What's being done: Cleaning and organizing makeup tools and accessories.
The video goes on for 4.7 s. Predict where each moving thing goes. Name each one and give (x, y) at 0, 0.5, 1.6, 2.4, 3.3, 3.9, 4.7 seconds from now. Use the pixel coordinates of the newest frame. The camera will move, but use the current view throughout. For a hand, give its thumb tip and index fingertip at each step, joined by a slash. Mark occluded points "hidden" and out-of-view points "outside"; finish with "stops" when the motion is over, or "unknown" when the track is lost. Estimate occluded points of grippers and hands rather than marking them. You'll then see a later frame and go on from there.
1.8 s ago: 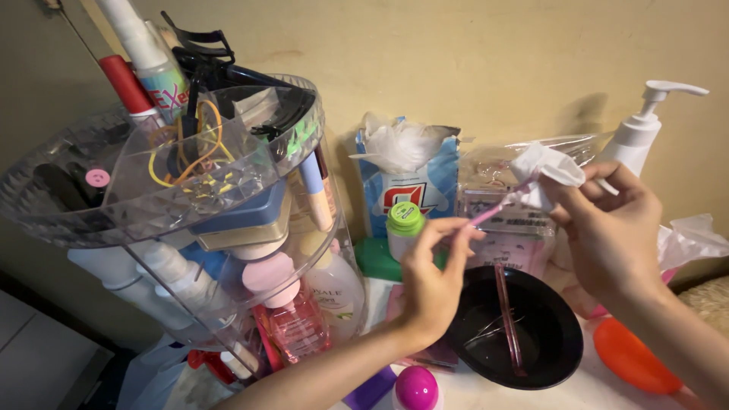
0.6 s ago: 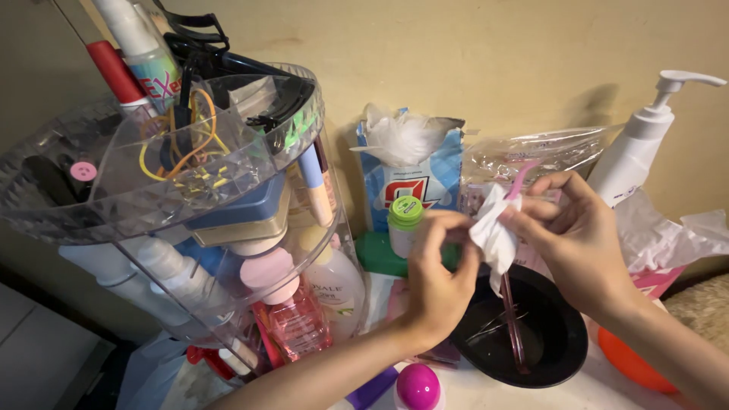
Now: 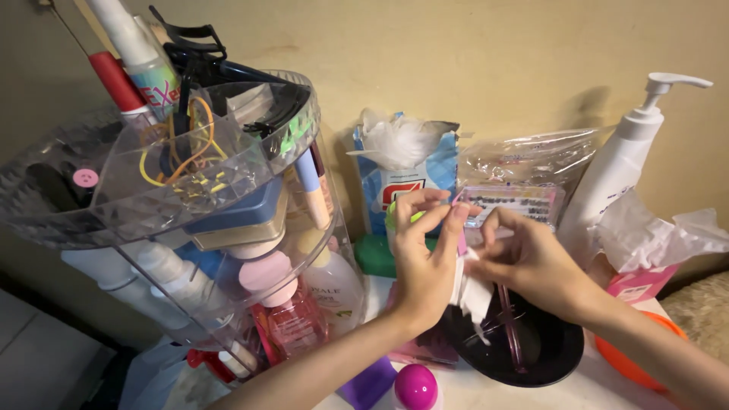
pink curved tweezers: (461, 237) (463, 231) (456, 232) (457, 238) (462, 234) (476, 235) (465, 230)
crumpled white wipe: (473, 287) (474, 275) (467, 286) (462, 293) (466, 281) (473, 274) (466, 273)
left hand: (465, 212)/(472, 207) (464, 215)/(455, 214) (455, 206)/(452, 210) (460, 208)/(459, 207) (466, 211)/(470, 207) (475, 219)/(475, 217) (465, 215)/(470, 213)
right hand: (471, 267)/(489, 249) (479, 252)/(489, 235) (473, 262)/(492, 250) (465, 271)/(494, 261) (468, 264)/(498, 259) (480, 246)/(515, 250) (472, 255)/(498, 257)

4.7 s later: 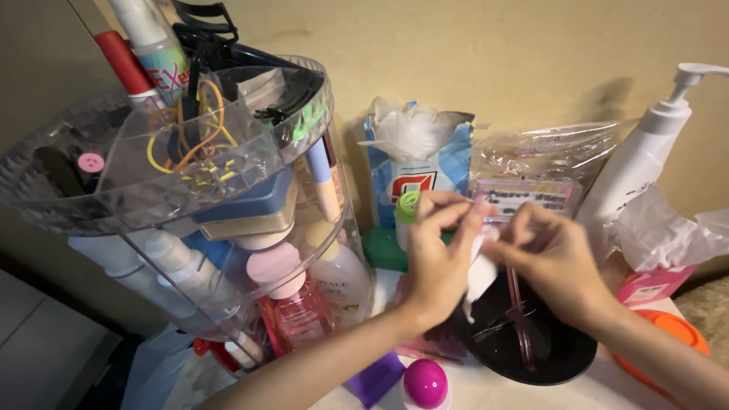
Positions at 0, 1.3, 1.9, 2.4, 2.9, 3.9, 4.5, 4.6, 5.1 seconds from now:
pink curved tweezers: (483, 225) (480, 214) (493, 217) (487, 218) (496, 218) (501, 223) (501, 224) (505, 227) (509, 227)
crumpled white wipe: (481, 270) (505, 227) (591, 182) (518, 213) (535, 227) (579, 208) (540, 238) (549, 242) (581, 217)
left hand: (484, 210)/(488, 209) (472, 229)/(474, 212) (485, 232)/(490, 213) (483, 230)/(484, 207) (483, 233)/(489, 213) (493, 237)/(495, 214) (492, 240)/(495, 220) (496, 244)/(502, 222) (500, 242)/(502, 212)
right hand: (487, 252)/(514, 254) (523, 221)/(540, 214) (614, 158)/(650, 170) (546, 229)/(550, 201) (548, 217)/(577, 178) (587, 172)/(599, 155) (555, 222)/(567, 180) (566, 225)/(581, 178) (602, 176)/(609, 148)

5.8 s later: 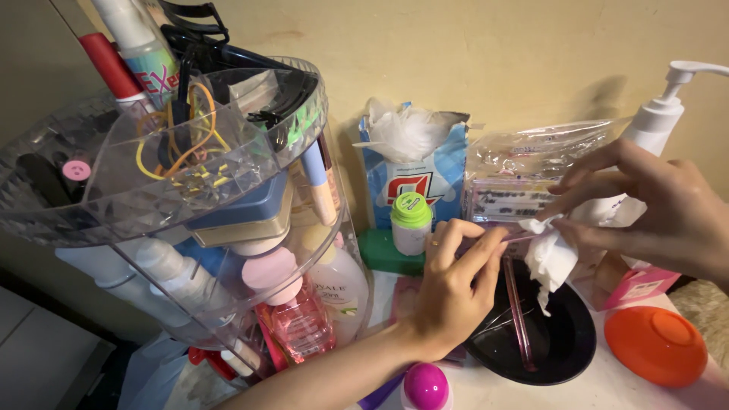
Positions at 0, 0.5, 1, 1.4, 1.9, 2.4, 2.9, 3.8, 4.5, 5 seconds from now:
pink curved tweezers: (509, 238) (513, 241) (515, 241) (513, 244) (515, 251) (519, 251) stops
crumpled white wipe: (550, 254) (587, 229) (570, 252) (552, 267) (546, 275) (582, 255) (558, 277) (582, 281) (585, 284) (624, 262)
left hand: (501, 250)/(502, 231) (500, 251)/(506, 237) (500, 254)/(508, 231) (499, 254)/(506, 238) (500, 260)/(512, 239) (498, 267)/(515, 243) (501, 267)/(517, 245) (518, 269)/(522, 253) (515, 268)/(519, 247) (509, 267)/(519, 250)
right hand: (570, 227)/(572, 181) (609, 197)/(630, 146) (587, 216)/(574, 183) (571, 238)/(560, 189) (559, 249)/(559, 207) (595, 223)/(585, 187) (572, 255)/(567, 207) (598, 250)/(594, 208) (588, 243)/(574, 206) (635, 229)/(634, 179)

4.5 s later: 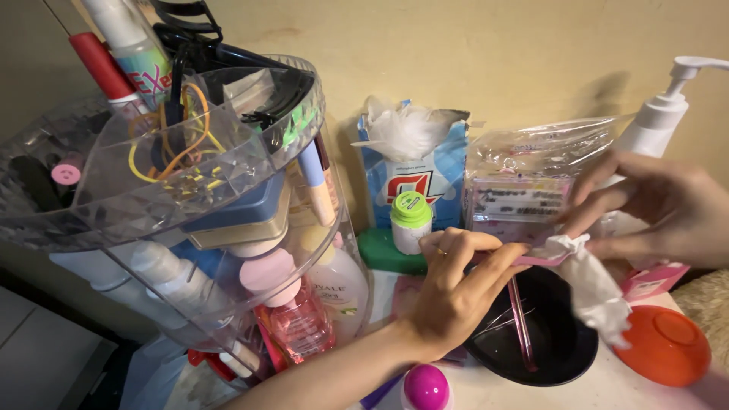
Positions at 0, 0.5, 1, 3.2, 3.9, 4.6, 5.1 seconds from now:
crumpled white wipe: (590, 285) (630, 262) (566, 286) hidden (621, 222) (562, 231) (621, 183)
left hand: (517, 270)/(521, 248) (511, 268)/(522, 251) (510, 270)/(518, 249) (493, 267)/(521, 238) (492, 263)/(519, 237) stops
right hand: (593, 243)/(579, 204) (642, 227)/(641, 177) (600, 258)/(584, 216) unknown

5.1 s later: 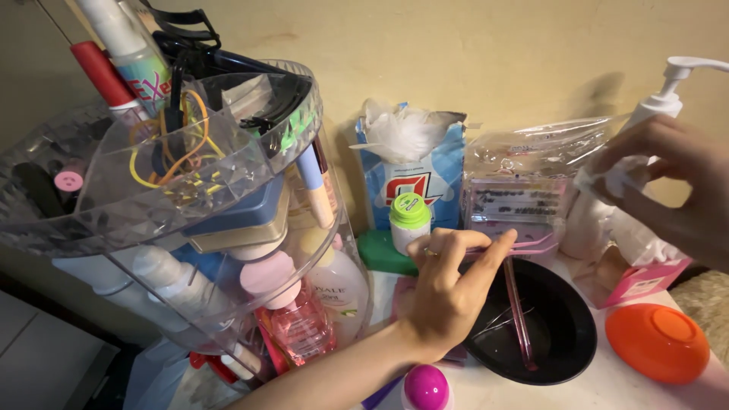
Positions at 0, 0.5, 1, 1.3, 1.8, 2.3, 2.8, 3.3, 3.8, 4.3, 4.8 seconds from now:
pink curved tweezers: (516, 247) (512, 247) (513, 247) (515, 247) (515, 246) (511, 244) (502, 230) (488, 225) (496, 236) (492, 231) (496, 236)
crumpled white wipe: (615, 182) (586, 225) (588, 227) (590, 225) (585, 228) (574, 215) (561, 213) (513, 223) (532, 233) (522, 224) (521, 238)
left hand: (490, 262)/(510, 234) (491, 261)/(508, 234) (490, 261)/(508, 234) (491, 261)/(510, 233) (499, 261)/(510, 230) (504, 259)/(505, 224) (499, 250)/(496, 220) (484, 245)/(482, 235) (489, 252)/(492, 238) (490, 248)/(487, 243) (495, 252)/(488, 250)
right hand: (606, 194)/(592, 180) (562, 252)/(553, 235) (569, 253)/(556, 235) (573, 250)/(558, 236) (576, 237)/(553, 219) (577, 220)/(558, 213) (569, 216)/(552, 211) (521, 247)/(504, 197) (535, 228)/(531, 211) (545, 215)/(536, 183) (520, 231)/(503, 209)

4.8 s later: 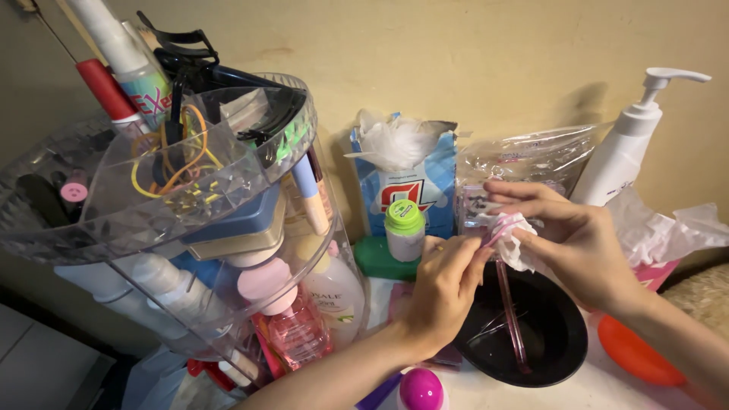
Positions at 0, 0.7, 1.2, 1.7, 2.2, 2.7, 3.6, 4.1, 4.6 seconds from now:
pink curved tweezers: (490, 237) (491, 238) (485, 234) (480, 227) (475, 232) (480, 238) (479, 229) stops
crumpled white wipe: (514, 239) (529, 234) (526, 235) (553, 189) (518, 217) (517, 222) (581, 169) (533, 198) (528, 201)
left hand: (489, 253)/(483, 251) (489, 252)/(487, 246) (475, 246)/(472, 243) (468, 242)/(466, 238) (474, 244)/(468, 231) (475, 250)/(473, 239) (466, 244)/(465, 232) (464, 241)/(459, 234) (462, 244)/(459, 237)
right hand: (513, 233)/(496, 211) (534, 225)/(521, 216) (536, 225)/(519, 209) (568, 176)/(555, 160) (530, 218)/(516, 197) (519, 232)/(509, 202) (580, 180)/(576, 169) (551, 205)/(551, 175) (543, 212)/(532, 189)

